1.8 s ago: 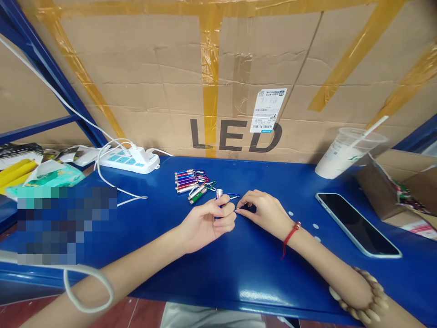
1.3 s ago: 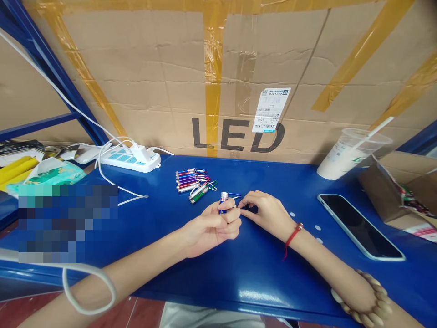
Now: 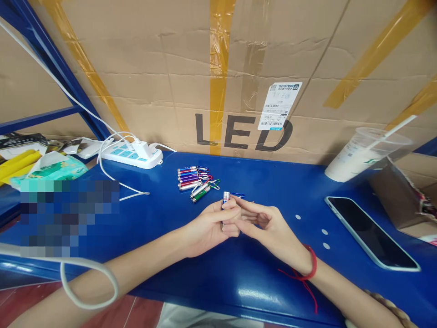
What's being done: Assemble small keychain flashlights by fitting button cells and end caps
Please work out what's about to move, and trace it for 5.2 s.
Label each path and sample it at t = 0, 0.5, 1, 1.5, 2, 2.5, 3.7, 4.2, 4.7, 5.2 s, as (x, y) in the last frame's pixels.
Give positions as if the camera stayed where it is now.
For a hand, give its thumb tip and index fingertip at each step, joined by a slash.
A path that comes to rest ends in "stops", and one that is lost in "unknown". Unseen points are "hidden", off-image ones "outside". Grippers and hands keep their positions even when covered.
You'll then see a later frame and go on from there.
blue keychain flashlight body: (225, 205) (226, 204) (226, 204) (225, 203) (229, 209) (229, 208) (226, 204) (220, 200) (221, 201) (220, 197)
left hand: (246, 207)/(225, 212) (244, 208)/(226, 211) (242, 210)/(229, 210) (240, 206)/(226, 212) (249, 222)/(231, 220) (246, 217)/(234, 217) (238, 207)/(226, 206) (232, 200)/(220, 200) (232, 200)/(223, 201) (231, 198)/(225, 200)
right hand: (234, 222)/(223, 195) (234, 225)/(224, 197) (233, 222)/(224, 200) (234, 222)/(226, 189) (229, 223)/(226, 217) (239, 220)/(224, 209) (343, 166)/(391, 161) (345, 165)/(380, 162) (342, 157)/(364, 152) (253, 217)/(237, 213)

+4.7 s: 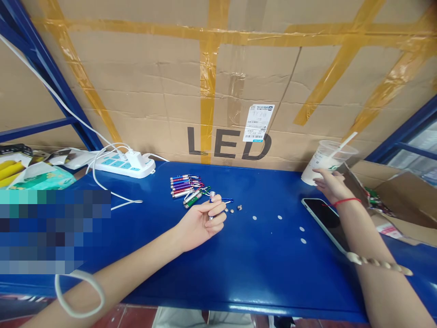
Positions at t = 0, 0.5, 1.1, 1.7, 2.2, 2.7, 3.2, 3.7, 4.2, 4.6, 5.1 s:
left hand: (221, 203)/(213, 203) (221, 201)/(215, 203) (221, 203)/(216, 203) (224, 205)/(216, 207) (225, 207)/(214, 209) (226, 209)/(211, 202) (226, 201)/(210, 207) (232, 206)/(210, 216) (229, 207)/(213, 217) (224, 206)/(212, 216) (221, 208)/(213, 218)
right hand: (310, 165)/(326, 161) (239, 216)/(225, 212) (244, 224)/(224, 222) (237, 231)/(223, 230) (239, 213)/(239, 211) (243, 203)/(241, 199) (233, 211)/(234, 208) (235, 211)/(234, 212) (232, 213)/(231, 213) (235, 205)/(242, 208) (228, 217)/(231, 217)

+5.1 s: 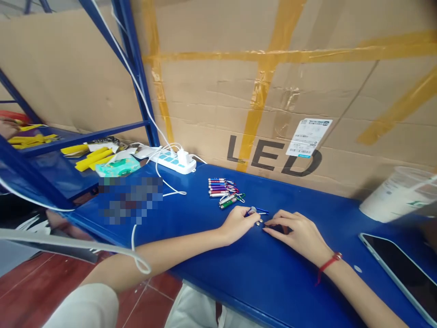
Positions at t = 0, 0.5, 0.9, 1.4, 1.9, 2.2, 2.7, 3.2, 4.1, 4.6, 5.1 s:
blue keychain flashlight body: (251, 211) (250, 213) (250, 226) (246, 217) (247, 220) (253, 227) (255, 229) (253, 226) (251, 222) (251, 225) (256, 234)
left hand: (259, 215)/(250, 222) (258, 215)/(249, 222) (259, 226)/(247, 231) (255, 216)/(244, 224) (253, 218)/(248, 229) (259, 228)/(252, 238) (258, 232)/(256, 244) (256, 226)/(254, 237) (262, 216)/(252, 232) (261, 220)/(249, 232) (266, 228)/(252, 242)
right hand: (265, 226)/(267, 227) (267, 223)/(263, 223) (268, 218)/(263, 218) (267, 220)/(267, 222) (272, 220)/(269, 220) (270, 232)/(266, 229) (267, 233)/(262, 232) (261, 233)/(256, 225) (264, 227)/(259, 225) stops

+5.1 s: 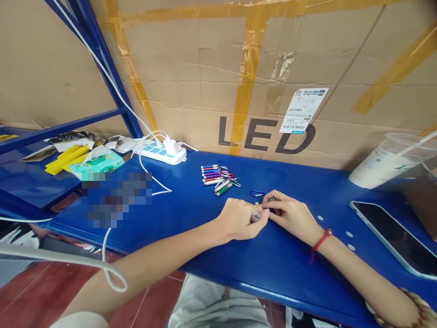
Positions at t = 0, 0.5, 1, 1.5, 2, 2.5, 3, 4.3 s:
blue keychain flashlight body: (255, 217) (248, 204) (248, 203) (251, 207) (249, 205) (246, 202) (254, 206) (247, 201)
left hand: (264, 210)/(251, 226) (261, 198)/(252, 224) (260, 198)/(253, 223) (266, 201)/(260, 217) (261, 200)/(259, 211) (258, 193)/(255, 210) (260, 202)/(258, 204) (261, 194)/(258, 199)
right hand: (262, 207)/(256, 209) (263, 207)/(256, 206) (264, 206)/(256, 199) (263, 202)/(262, 205) (264, 203)/(261, 205) (265, 202)/(267, 204) (273, 207)/(273, 205) (265, 204)/(260, 197)

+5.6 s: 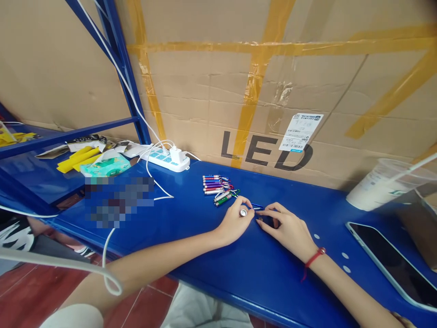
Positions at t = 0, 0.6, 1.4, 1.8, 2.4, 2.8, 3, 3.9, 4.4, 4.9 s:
blue keychain flashlight body: (243, 212) (245, 213) (242, 212) (248, 221) (249, 221) (246, 216) (247, 218) (243, 211) (244, 213) (242, 209)
silver flashlight end cap: (273, 212) (273, 212) (273, 212) (273, 212) (273, 212) (271, 212) (270, 213) (266, 214) (264, 214) (260, 212)
silver button cell: hidden hidden hidden (266, 209) (252, 218) hidden hidden hidden hidden hidden
left hand: (253, 211)/(252, 209) (254, 212)/(253, 210) (254, 209)/(258, 216) (257, 214)/(257, 222) (245, 221)/(255, 223) (253, 213)/(255, 221) (256, 213)/(257, 220) (253, 203)/(250, 221) (250, 206)/(257, 211) (254, 203)/(256, 214)
right hand: (260, 219)/(257, 217) (263, 218)/(257, 212) (264, 219)/(256, 211) (271, 215)/(265, 207) (268, 229)/(250, 224) (275, 211)/(268, 199) (270, 209)/(267, 202) (267, 214)/(263, 214) (265, 215)/(260, 213) (263, 215)/(262, 214)

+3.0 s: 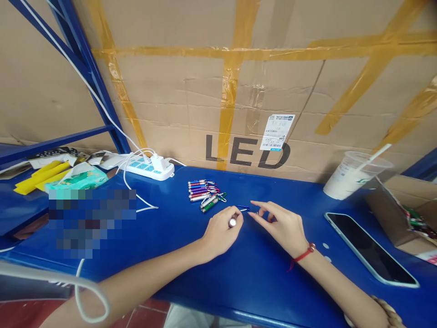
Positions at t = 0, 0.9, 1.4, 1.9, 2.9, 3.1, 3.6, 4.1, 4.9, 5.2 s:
blue keychain flashlight body: (232, 222) (227, 216) (230, 217) (226, 215) (236, 229) (237, 231) (239, 243) (238, 241) (246, 228) (248, 230)
silver flashlight end cap: (253, 215) (251, 216) (249, 216) (245, 214) (243, 231) (243, 231) (244, 238) (243, 235) (250, 227) (252, 229)
left hand: (240, 216)/(242, 224) (236, 207)/(235, 226) (234, 210)/(241, 214) (237, 207)/(240, 218) (241, 229)/(240, 242) (238, 230)/(240, 244) (238, 241)/(235, 257) (237, 231)/(237, 249) (242, 228)/(242, 235) (244, 230)/(242, 235)
right hand: (253, 211)/(251, 204) (252, 216)/(248, 215) (250, 217)/(245, 216) (248, 218)/(247, 216) (249, 232)/(246, 234) (246, 232)/(244, 233) (245, 237)/(247, 243) (243, 235)/(251, 255) (251, 226)/(257, 237) (251, 227)/(258, 245)

